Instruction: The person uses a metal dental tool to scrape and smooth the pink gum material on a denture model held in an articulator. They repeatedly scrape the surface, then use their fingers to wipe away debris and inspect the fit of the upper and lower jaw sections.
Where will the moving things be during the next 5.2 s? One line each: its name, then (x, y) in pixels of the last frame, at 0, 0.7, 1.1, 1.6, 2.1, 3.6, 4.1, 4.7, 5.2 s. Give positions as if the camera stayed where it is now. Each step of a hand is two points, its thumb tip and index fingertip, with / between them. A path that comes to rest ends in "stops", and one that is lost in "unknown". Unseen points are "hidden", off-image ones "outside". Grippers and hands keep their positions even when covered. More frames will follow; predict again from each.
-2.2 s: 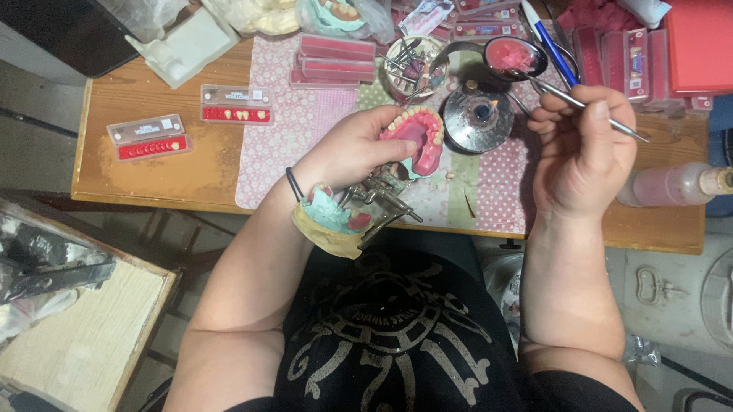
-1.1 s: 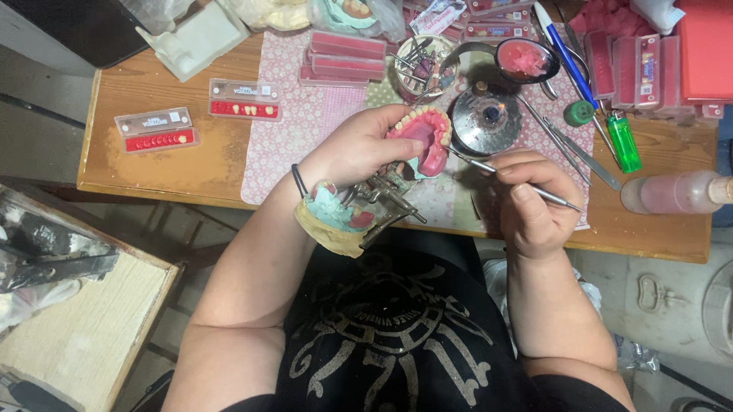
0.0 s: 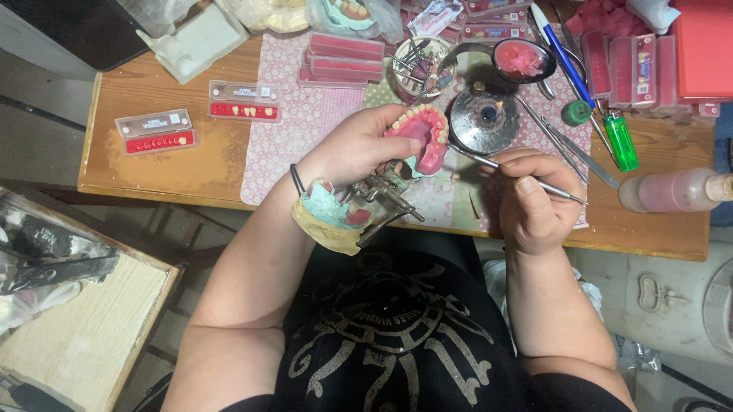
articulator with denture models: (378, 187) (378, 186) (379, 186) (379, 181) (379, 171) (399, 156) (392, 157) stops
metal dental wax tool: (517, 174) (602, 122) (604, 129) (558, 159) (549, 161) hidden (545, 162) stops
small artificial tooth: (455, 175) (455, 175) (455, 175) (455, 175) (455, 175) hidden (405, 103) stops
left hand: (421, 143)/(427, 126) (421, 145)/(428, 136) (420, 145)/(427, 136) (416, 137)/(419, 128) (408, 119)/(410, 101) (386, 109)/(373, 70) (383, 114)/(375, 85) stops
right hand: (520, 185)/(507, 172) (611, 117)/(602, 109) (608, 125)/(598, 116) (543, 216)/(562, 154) (520, 161)/(525, 164) (466, 171)/(482, 156) (392, 107)/(406, 87) (396, 106)/(409, 90) (403, 111)/(416, 95)

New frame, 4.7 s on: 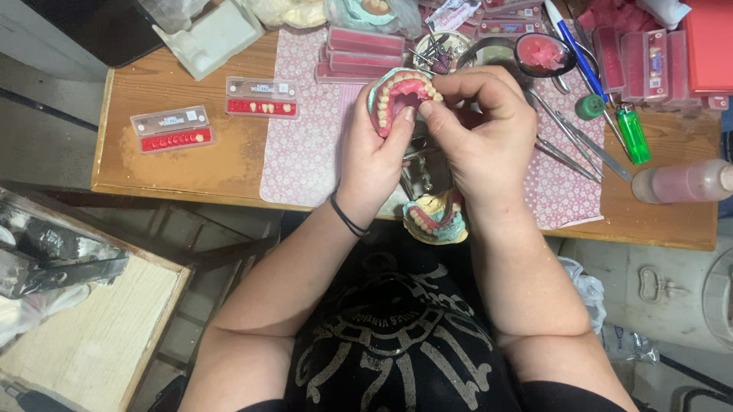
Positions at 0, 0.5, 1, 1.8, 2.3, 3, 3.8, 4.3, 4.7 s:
articulator with denture models: (417, 154) (418, 155) (418, 155) (419, 156) (420, 157) (435, 159) (457, 176) (447, 180) (436, 185)
left hand: (409, 111)/(391, 79) (409, 112)/(392, 80) (410, 112)/(393, 80) (410, 114)/(393, 80) (411, 113)/(396, 79) (429, 144)/(421, 77) (438, 179)/(468, 124) (453, 260)/(459, 127) (434, 215)/(450, 129)
right hand: (425, 101)/(438, 85) (432, 106)/(445, 90) (430, 103)/(442, 97) (429, 106)/(446, 98) (430, 109)/(445, 95) (442, 216)/(489, 141) (445, 218)/(495, 142) (443, 218)/(483, 144) (428, 217)/(460, 190)

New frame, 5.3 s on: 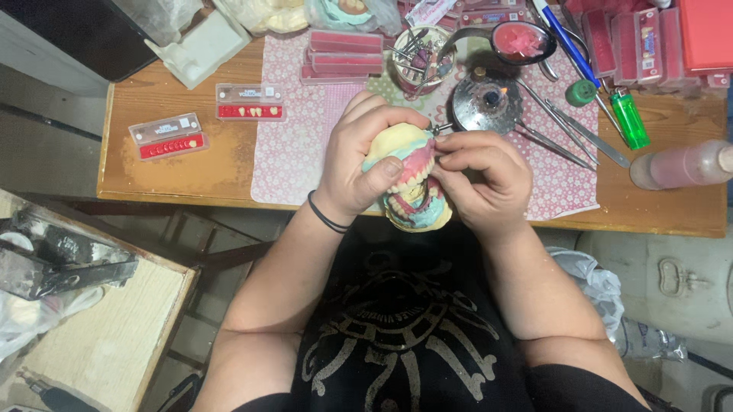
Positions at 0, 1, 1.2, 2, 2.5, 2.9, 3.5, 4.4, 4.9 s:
articulator with denture models: (407, 174) (406, 172) (406, 173) (405, 174) (404, 174) (404, 173) (406, 173) (382, 154) (380, 123)
left hand: (403, 171)/(423, 123) (405, 174)/(422, 122) (405, 176)/(423, 122) (401, 173)/(419, 122) (402, 172)/(419, 121) (401, 171)/(419, 119) (404, 176)/(422, 125) (359, 119)/(396, 97) (393, 38)/(418, 68)
right hand: (426, 161)/(441, 161) (424, 157)/(435, 158) (424, 157)/(434, 158) (428, 165)/(441, 150) (446, 160)/(436, 146) (457, 159)/(436, 143) (423, 231)/(449, 157) (405, 220)/(427, 156) (400, 185)/(392, 162)

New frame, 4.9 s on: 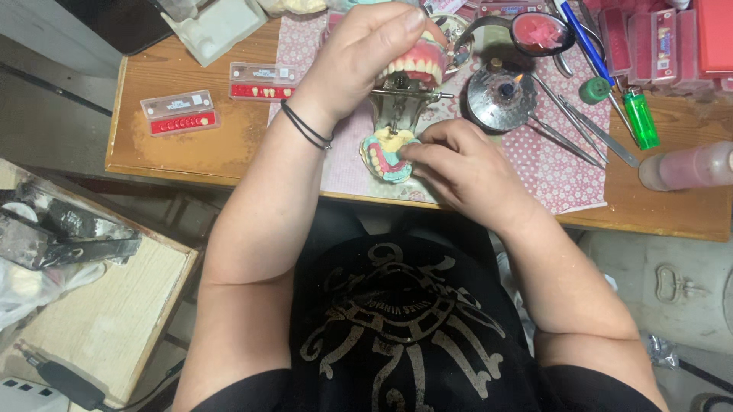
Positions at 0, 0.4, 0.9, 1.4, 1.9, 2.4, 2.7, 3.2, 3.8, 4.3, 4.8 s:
articulator with denture models: (399, 105) (397, 102) (396, 101) (404, 101) (405, 97) (412, 101) (414, 102) (414, 99) (407, 84) (398, 83) (401, 81)
metal dental wax tool: (564, 142) (564, 142) (564, 142) (564, 142) (568, 140) (592, 121) (617, 80) (607, 76) (573, 105) (487, 159) (527, 153)
left hand: (420, 17)/(440, 52) (411, 4)/(408, 42) (405, 1)/(419, 25) (438, 86)/(425, 30) (427, 68)/(419, 25) (431, 56)/(423, 35) (424, 53)/(421, 35) (420, 50)/(417, 34) (399, 34)/(389, 6) (389, 32)/(387, 12) (389, 23)/(390, 8)
right hand: (412, 172)/(406, 149) (415, 164)/(402, 153) (415, 166)/(403, 156) (474, 161)/(473, 157) (566, 146)/(580, 144) (584, 109)/(605, 101) (628, 80)/(602, 59) (620, 74)/(605, 69) (595, 106)/(578, 100) (500, 163)/(486, 159) (529, 160)/(518, 154)

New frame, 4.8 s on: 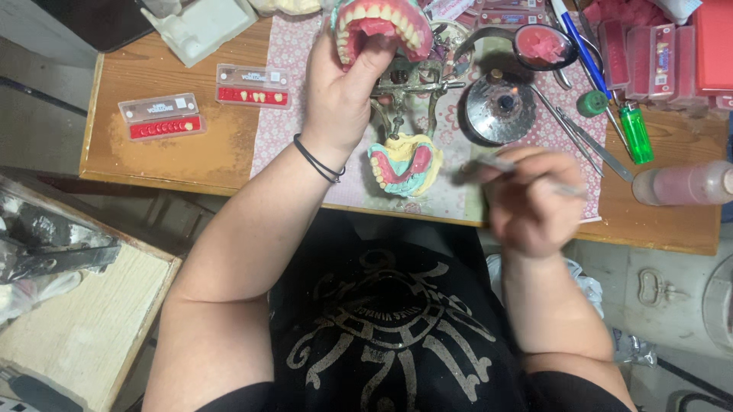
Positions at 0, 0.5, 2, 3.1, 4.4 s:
metal dental wax tool: (529, 176) (619, 95) (495, 193) (568, 144) (487, 198)
right hand: (530, 180)/(518, 175) (631, 86)/(611, 83) (499, 200)/(484, 192) (575, 130)/(553, 136) (494, 207)/(478, 197)

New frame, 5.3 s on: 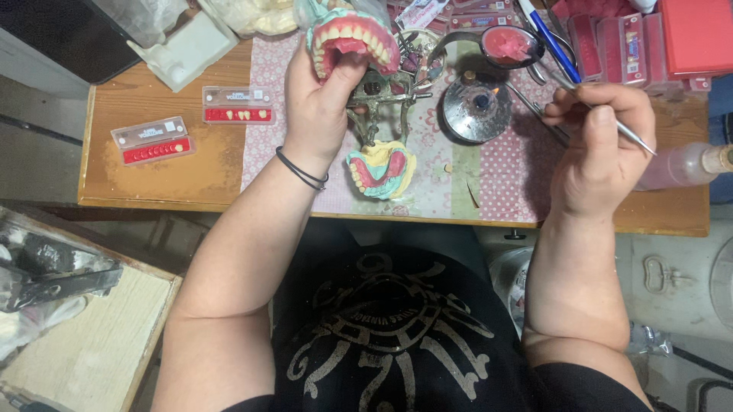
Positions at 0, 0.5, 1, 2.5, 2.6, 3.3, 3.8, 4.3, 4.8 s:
articulator with denture models: (373, 105) (377, 116) stops
metal dental wax tool: (601, 114) (543, 148) stops
small artificial tooth: (448, 168) (448, 168) (448, 168) (434, 171) (435, 175) (427, 172) (433, 166) (398, 173) (362, 181)
left hand: (359, 51)/(359, 34) (396, 67)/(390, 49) (401, 78)/(396, 55) (407, 78)/(400, 44) (408, 79)/(398, 46) (408, 76)/(402, 43) (407, 77)/(398, 43) (408, 77)/(398, 39) (407, 80)/(398, 45)
right hand: (600, 108)/(589, 97) (547, 148)/(545, 145) (453, 173)/(443, 160) (445, 166)/(441, 160) (446, 171)/(441, 167) (438, 166)/(431, 163) (444, 169)/(438, 154) (413, 173)/(410, 168) (388, 184)/(379, 178)

